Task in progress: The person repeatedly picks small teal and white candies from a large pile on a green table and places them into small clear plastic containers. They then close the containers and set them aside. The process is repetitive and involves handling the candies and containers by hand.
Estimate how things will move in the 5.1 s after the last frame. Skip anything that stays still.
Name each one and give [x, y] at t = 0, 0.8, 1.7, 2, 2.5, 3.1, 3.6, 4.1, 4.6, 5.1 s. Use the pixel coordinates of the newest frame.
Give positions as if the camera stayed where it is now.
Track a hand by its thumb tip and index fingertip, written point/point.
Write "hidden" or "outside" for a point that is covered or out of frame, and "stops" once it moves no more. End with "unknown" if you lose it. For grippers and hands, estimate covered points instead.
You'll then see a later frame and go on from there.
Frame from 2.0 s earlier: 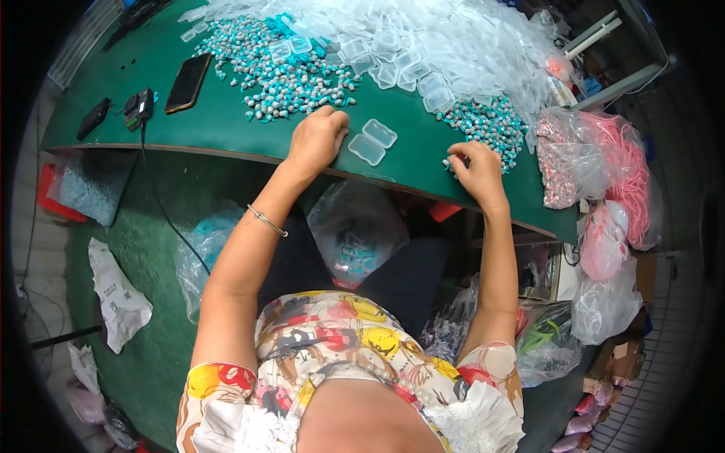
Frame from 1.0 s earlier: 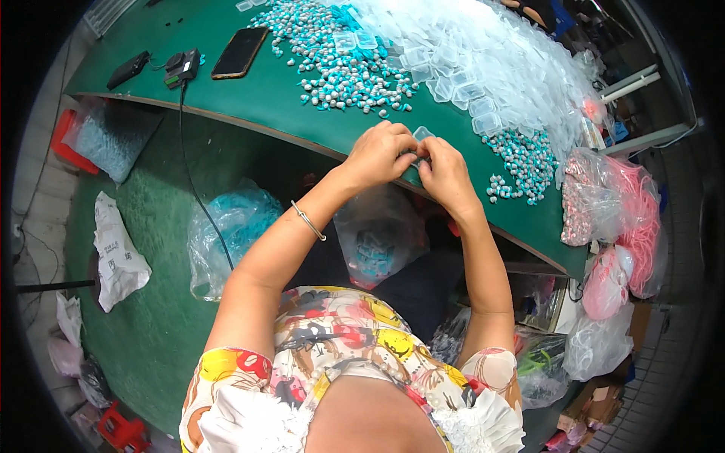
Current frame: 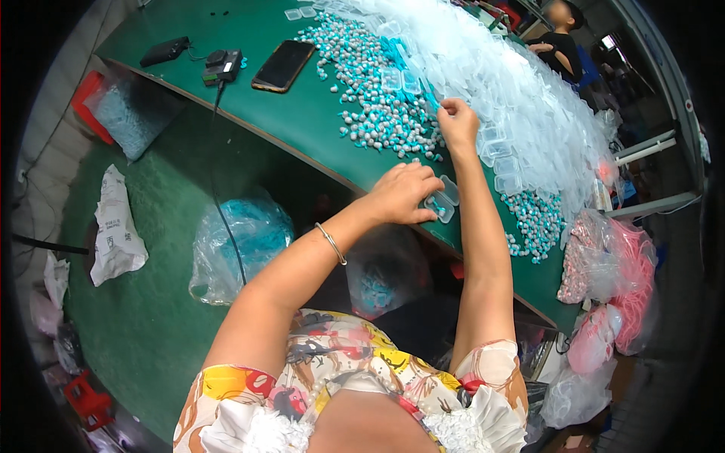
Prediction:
clear hinged plastic container: [443, 199] [441, 197] [440, 207] [445, 219] hidden hidden hidden hidden hidden hidden
clear hinged plastic container: hidden hidden hidden hidden [476, 144] [455, 194] [448, 202] [451, 205] stops
small teal bundle: [433, 101] [439, 199] hidden hidden hidden hidden hidden hidden hidden hidden
left hand: [431, 217]/[439, 189] [430, 214]/[433, 188] [435, 205]/[428, 197] [439, 219]/[429, 211] [415, 174]/[419, 165] [415, 176]/[417, 170] [417, 176]/[419, 168] [418, 180]/[419, 174] [443, 212]/[445, 207] [446, 219]/[446, 204]
right hand: [440, 108]/[441, 103] [454, 206]/[453, 198] [439, 212]/[441, 201] [474, 161]/[481, 154] [485, 161]/[486, 152] [460, 215]/[459, 205] [438, 215]/[441, 204] [496, 253]/[502, 249] [460, 220]/[459, 215] [469, 225]/[463, 217]

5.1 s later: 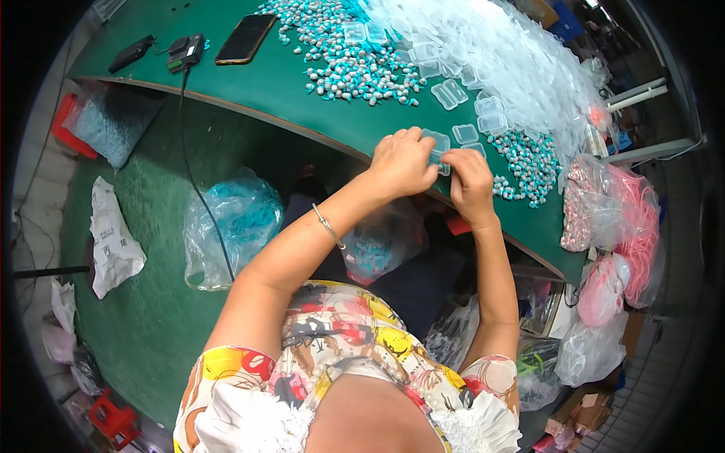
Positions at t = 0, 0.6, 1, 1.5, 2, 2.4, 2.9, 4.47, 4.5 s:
clear hinged plastic container: [437, 153] [408, 140] [415, 140] [413, 139] [416, 142] [414, 152] [422, 169] hidden hidden
small teal bundle: hidden [379, 46] [423, 95] [411, 145] [415, 149] [415, 152] hidden hidden hidden
left hand: [430, 165]/[428, 150] [410, 164]/[407, 138] [411, 165]/[408, 138] [408, 164]/[406, 136] [408, 164]/[409, 132] [410, 160]/[412, 133] [416, 172]/[405, 163] [419, 130]/[417, 124] [421, 132]/[419, 126]
right hand: [455, 168]/[447, 159] [381, 50]/[384, 46] [435, 103]/[434, 95] [429, 152]/[425, 143] [428, 134]/[429, 123] [423, 163]/[426, 146] [426, 167]/[426, 158] [478, 170]/[480, 167] [473, 169]/[475, 165]

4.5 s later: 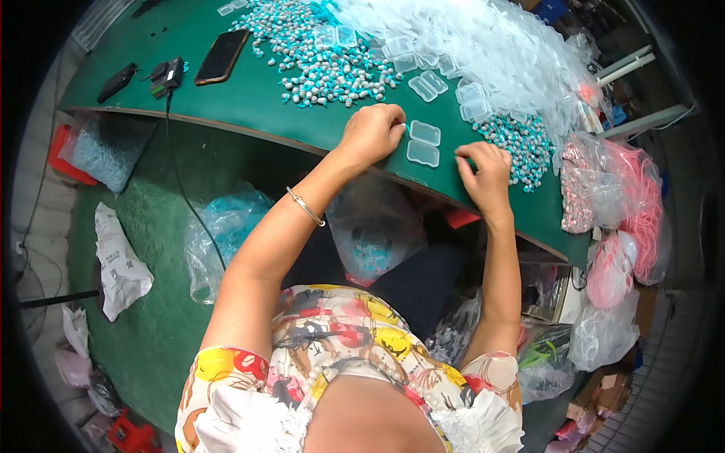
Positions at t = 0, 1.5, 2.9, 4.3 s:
left hand: [402, 128]/[400, 122] [399, 152]/[396, 141] [397, 147]/[394, 137] [395, 144]/[391, 134]
right hand: [460, 159]/[461, 155] [332, 19]/[315, 5] [352, 29]/[334, 19] [383, 52]/[371, 48]

